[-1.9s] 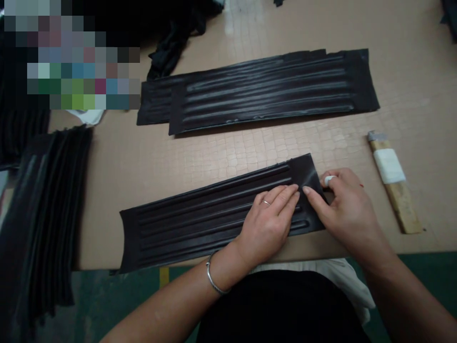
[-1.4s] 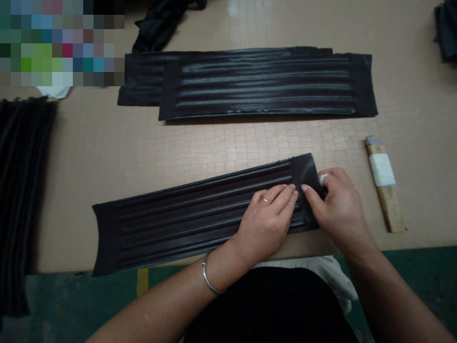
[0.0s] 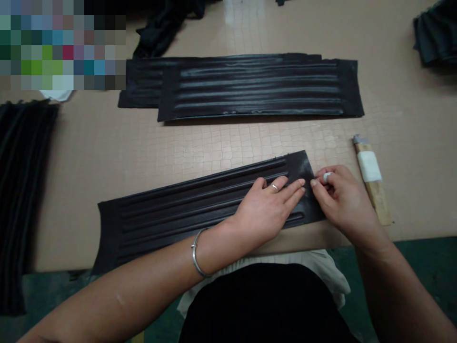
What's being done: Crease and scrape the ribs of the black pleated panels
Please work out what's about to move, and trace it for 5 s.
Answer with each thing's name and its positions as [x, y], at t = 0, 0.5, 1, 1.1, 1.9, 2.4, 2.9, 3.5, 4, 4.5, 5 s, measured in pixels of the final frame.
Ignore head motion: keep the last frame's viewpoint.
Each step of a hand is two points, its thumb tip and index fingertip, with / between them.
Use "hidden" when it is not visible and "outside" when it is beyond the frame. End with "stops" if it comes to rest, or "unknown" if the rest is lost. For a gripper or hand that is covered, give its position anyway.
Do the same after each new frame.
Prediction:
black ribbed panel: [208, 210] [205, 210] [205, 208] [205, 209] [207, 210] [209, 212] [201, 214] [199, 213] [196, 217] [198, 215] [200, 215]
left hand: [288, 204]/[304, 191] [289, 209]/[305, 199] [289, 209]/[305, 198] [291, 209]/[307, 198] [299, 213]/[310, 201] [296, 222]/[304, 211] [302, 225]/[308, 212] [296, 213]/[299, 201] stops
right hand: [313, 184]/[318, 191] [312, 197]/[323, 203] [313, 197]/[322, 201] [313, 198]/[322, 201] [325, 198]/[325, 197] [313, 195]/[323, 193] [313, 193]/[325, 192] [303, 181]/[315, 182] [303, 178]/[316, 180] [305, 179]/[315, 186] [303, 179]/[311, 187]

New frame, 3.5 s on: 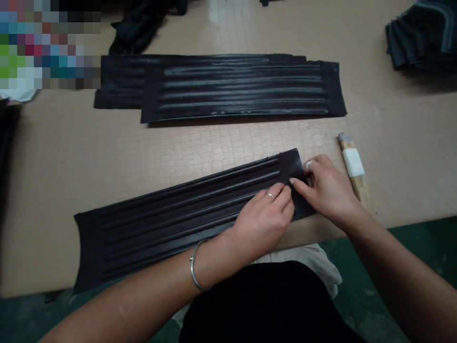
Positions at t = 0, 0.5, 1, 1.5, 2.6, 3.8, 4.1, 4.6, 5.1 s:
black ribbed panel: [191, 217] [188, 221] [190, 220] [192, 219] [202, 211] [201, 215] [200, 215] stops
left hand: [289, 210]/[291, 198] [289, 209]/[291, 199] [289, 210]/[291, 198] [290, 210]/[292, 196] [292, 201]/[295, 193] [292, 209]/[298, 194] [294, 211]/[304, 198] [293, 213]/[304, 198] [291, 215]/[303, 201]
right hand: [294, 179]/[306, 180] [294, 176]/[306, 178] [296, 177]/[306, 184] [294, 177]/[302, 184] [306, 170]/[309, 176] [311, 191]/[314, 192] [310, 191]/[315, 192] [307, 192]/[315, 196] [304, 193]/[314, 195]

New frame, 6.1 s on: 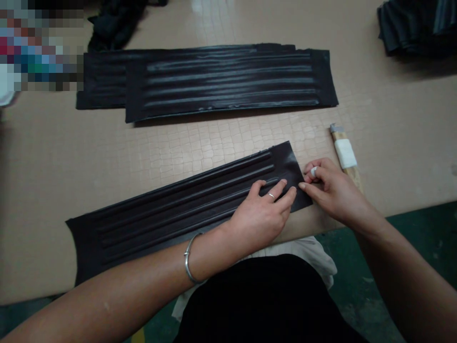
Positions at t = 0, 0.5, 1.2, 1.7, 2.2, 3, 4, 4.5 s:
black ribbed panel: [187, 214] [192, 210] [185, 219] [180, 221] [190, 216] [211, 213] [212, 217] [213, 204]
left hand: [286, 212]/[292, 202] [285, 208]/[295, 197] [239, 205]/[248, 183] [225, 203]/[226, 175] [225, 194]/[226, 165] [296, 154]/[288, 159] [294, 162]/[284, 168] [242, 152]/[241, 158]
right hand: [302, 183]/[308, 186] [303, 183]/[307, 185] [277, 191]/[283, 161] [249, 168]/[260, 135] [321, 149]/[315, 136] [295, 192]/[294, 192] [294, 196]/[288, 193] [313, 170]/[314, 188]

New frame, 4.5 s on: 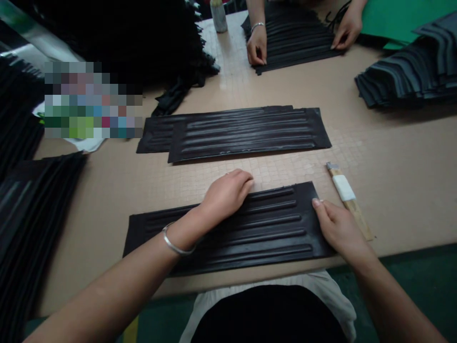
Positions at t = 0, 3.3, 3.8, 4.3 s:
black ribbed panel: [227, 231] outside stops
black ribbed panel: [248, 134] [241, 182] [237, 228] [239, 229]
left hand: [253, 186]/[252, 190] [97, 251]/[101, 234] [227, 224]/[229, 206] [222, 215]/[225, 202]
right hand: [315, 202]/[319, 218] [237, 196]/[225, 189] [252, 214]/[246, 200] [242, 206]/[241, 198]

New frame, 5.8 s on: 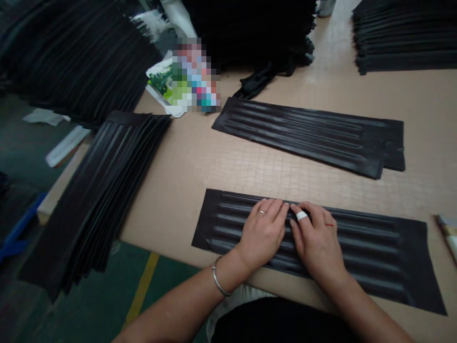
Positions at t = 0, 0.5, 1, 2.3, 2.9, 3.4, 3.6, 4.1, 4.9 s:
black ribbed panel: [303, 243] [300, 245] [297, 239] [300, 246] [320, 228] [299, 228] [320, 263] [318, 262] [317, 260]
left hand: [277, 220]/[283, 206] [226, 211]/[232, 199] [226, 210]/[232, 196] [246, 199]/[250, 195] [321, 201]/[303, 204] [275, 241]/[264, 251] [299, 297]/[302, 306] [291, 234]/[297, 220] [263, 223]/[271, 212]
right hand: [298, 224]/[297, 208] [239, 209]/[236, 204] [300, 213]/[298, 209] [367, 251]/[378, 227] [425, 272]/outside [356, 244]/[373, 217] [348, 256]/[354, 229] [306, 239]/[304, 224] [318, 238]/[319, 224]

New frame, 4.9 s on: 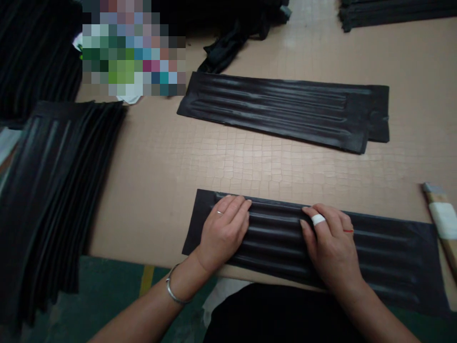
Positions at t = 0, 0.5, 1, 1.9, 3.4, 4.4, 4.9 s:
black ribbed panel: [303, 246] [302, 244] [311, 245] [311, 242] [297, 253] [295, 247] [290, 247]
left hand: [246, 215]/[254, 202] [266, 222]/[274, 204] [334, 231]/[339, 215] [371, 233]/[370, 219] [221, 221]/[233, 206] [219, 219]/[227, 207] [214, 216]/[219, 206]
right hand: [304, 222]/[304, 209] [339, 231]/[346, 216] [338, 229]/[342, 214] [372, 230]/[373, 217] [327, 230]/[327, 215] [301, 221]/[300, 215] [366, 229]/[367, 222]

